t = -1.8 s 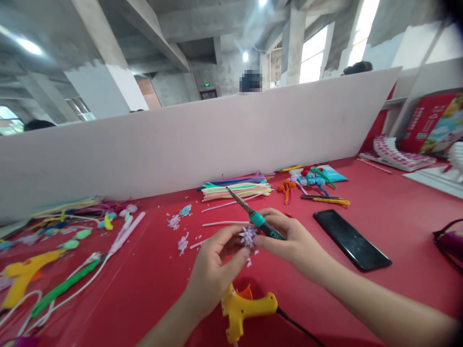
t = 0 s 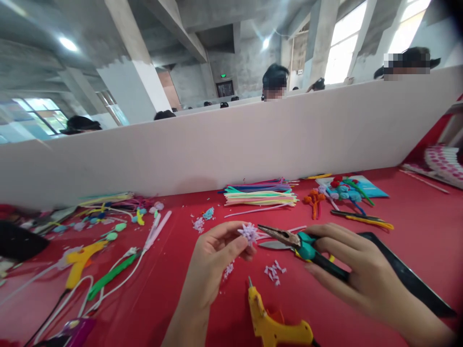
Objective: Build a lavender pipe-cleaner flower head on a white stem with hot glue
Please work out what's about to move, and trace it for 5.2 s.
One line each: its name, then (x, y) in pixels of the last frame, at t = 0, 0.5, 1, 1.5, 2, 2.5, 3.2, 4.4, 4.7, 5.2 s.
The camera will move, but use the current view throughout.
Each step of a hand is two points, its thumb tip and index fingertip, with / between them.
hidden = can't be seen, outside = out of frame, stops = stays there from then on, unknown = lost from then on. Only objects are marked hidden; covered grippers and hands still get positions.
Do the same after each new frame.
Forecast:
lavender pipe-cleaner flower on white stem: (249, 233) (248, 226) (250, 225) (248, 225) (248, 226) (246, 225) (249, 225) stops
teal-handled needle-nose pliers: (304, 246) (299, 242) (299, 241) (297, 242) (295, 241) (298, 242) stops
left hand: (247, 237)/(247, 227) (248, 229)/(246, 219) (249, 230)/(247, 220) (248, 228)/(245, 223) (247, 227)/(245, 221) (245, 230)/(245, 217) (248, 228)/(246, 220) (245, 225)/(242, 215) (248, 227)/(243, 216) (251, 229)/(246, 219)
right hand: (309, 263)/(315, 264) (303, 257)/(306, 252) (304, 254)/(305, 251) (304, 252)/(304, 254) (301, 251)/(305, 252) (303, 253)/(305, 255) (304, 253)/(306, 259) (305, 258)/(303, 257) stops

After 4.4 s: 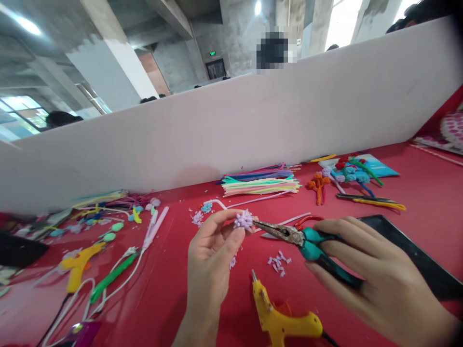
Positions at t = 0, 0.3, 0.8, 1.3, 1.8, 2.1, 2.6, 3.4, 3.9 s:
left hand: (242, 226)/(238, 213) (246, 227)/(239, 215) (250, 230)/(243, 218) (244, 228)/(241, 221) (242, 228)/(239, 220) (243, 228)/(240, 220) (245, 231)/(243, 222) (247, 235)/(248, 225) (241, 225)/(232, 212)
right hand: (316, 258)/(314, 258) (317, 257)/(314, 260) (314, 256)/(312, 260) (313, 259)/(313, 260) (313, 258)/(313, 261) (313, 258)/(312, 259) (316, 257)/(315, 263) (324, 264)/(314, 260) (321, 263)/(321, 267)

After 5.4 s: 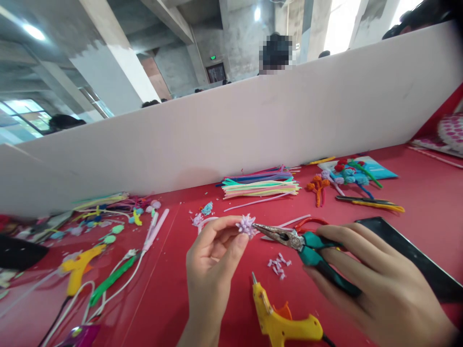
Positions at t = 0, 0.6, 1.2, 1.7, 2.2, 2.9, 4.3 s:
lavender pipe-cleaner flower on white stem: (247, 226) (249, 226) (248, 231) (248, 228) (242, 224) (247, 226) (240, 219)
left hand: (244, 232)/(239, 222) (245, 234)/(240, 223) (244, 235)/(240, 230) (243, 236)/(238, 227) (238, 231)/(232, 213) (245, 235)/(235, 218) (236, 225)/(234, 216)
right hand: (316, 263)/(315, 266) (320, 265)/(321, 272) (325, 264)/(321, 261) (322, 261)/(323, 262) (321, 263)/(319, 267) (319, 261)/(318, 269) (315, 260)/(314, 256)

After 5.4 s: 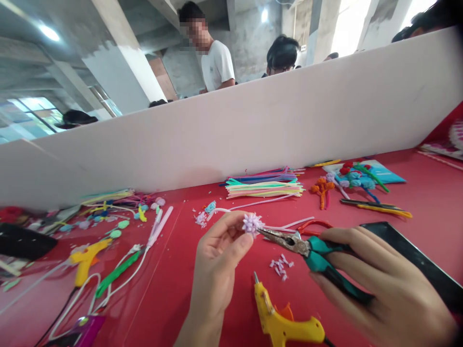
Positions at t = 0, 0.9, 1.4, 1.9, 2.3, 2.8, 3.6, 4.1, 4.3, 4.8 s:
lavender pipe-cleaner flower on white stem: (252, 224) (254, 233) (254, 234) (254, 232) (255, 232) (246, 224) (252, 230) stops
left hand: (249, 232)/(242, 215) (247, 229)/(254, 222) (248, 229)/(255, 222) (247, 229)/(253, 223) (251, 231)/(253, 225) (249, 229)/(243, 218) (252, 237)/(252, 221) stops
right hand: (324, 268)/(323, 270) (323, 267)/(316, 261) (323, 267)/(319, 266) (325, 267)/(322, 270) (329, 271)/(323, 264) (323, 264)/(322, 265) (326, 266)/(322, 266) (328, 264)/(325, 271) (327, 266)/(322, 267) (325, 266)/(322, 262)

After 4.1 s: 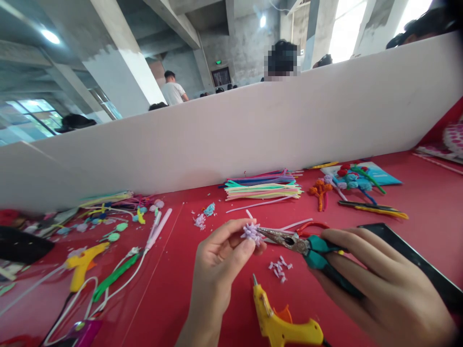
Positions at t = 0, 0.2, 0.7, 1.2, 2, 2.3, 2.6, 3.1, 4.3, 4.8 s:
right hand: (325, 265)/(322, 272) (324, 267)/(320, 268) (322, 267)/(319, 262) (322, 262)/(324, 272) (324, 261)/(320, 269) stops

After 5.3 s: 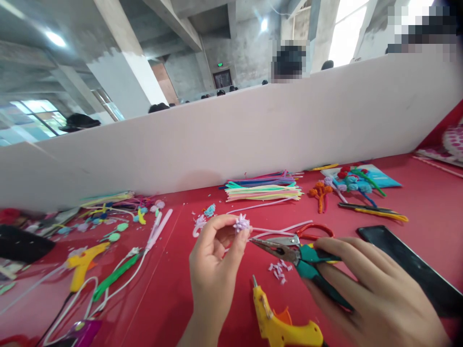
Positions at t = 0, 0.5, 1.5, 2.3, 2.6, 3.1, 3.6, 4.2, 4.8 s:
lavender pipe-cleaner flower on white stem: (242, 224) (251, 231) (253, 235) (239, 224) (242, 263) (243, 262) (255, 279) (254, 258) (277, 253)
teal-handled needle-nose pliers: (305, 259) (312, 252) (309, 252) (303, 251) (320, 250) (333, 287) (342, 316) (349, 308) (339, 252)
left hand: (246, 228)/(236, 222) (251, 233)/(247, 225) (253, 235)/(251, 235) (241, 230)/(236, 222) (242, 239)/(253, 248) (266, 270)/(272, 280) (275, 291)/(279, 323) (261, 266)/(263, 268) (272, 263)/(262, 242)
right hand: (318, 274)/(314, 274) (319, 267)/(313, 267) (320, 270)/(313, 266) (311, 264)/(314, 265) (323, 265)/(327, 271) (342, 310)/(345, 316) outside (372, 344)/outside (339, 276)/(341, 286)

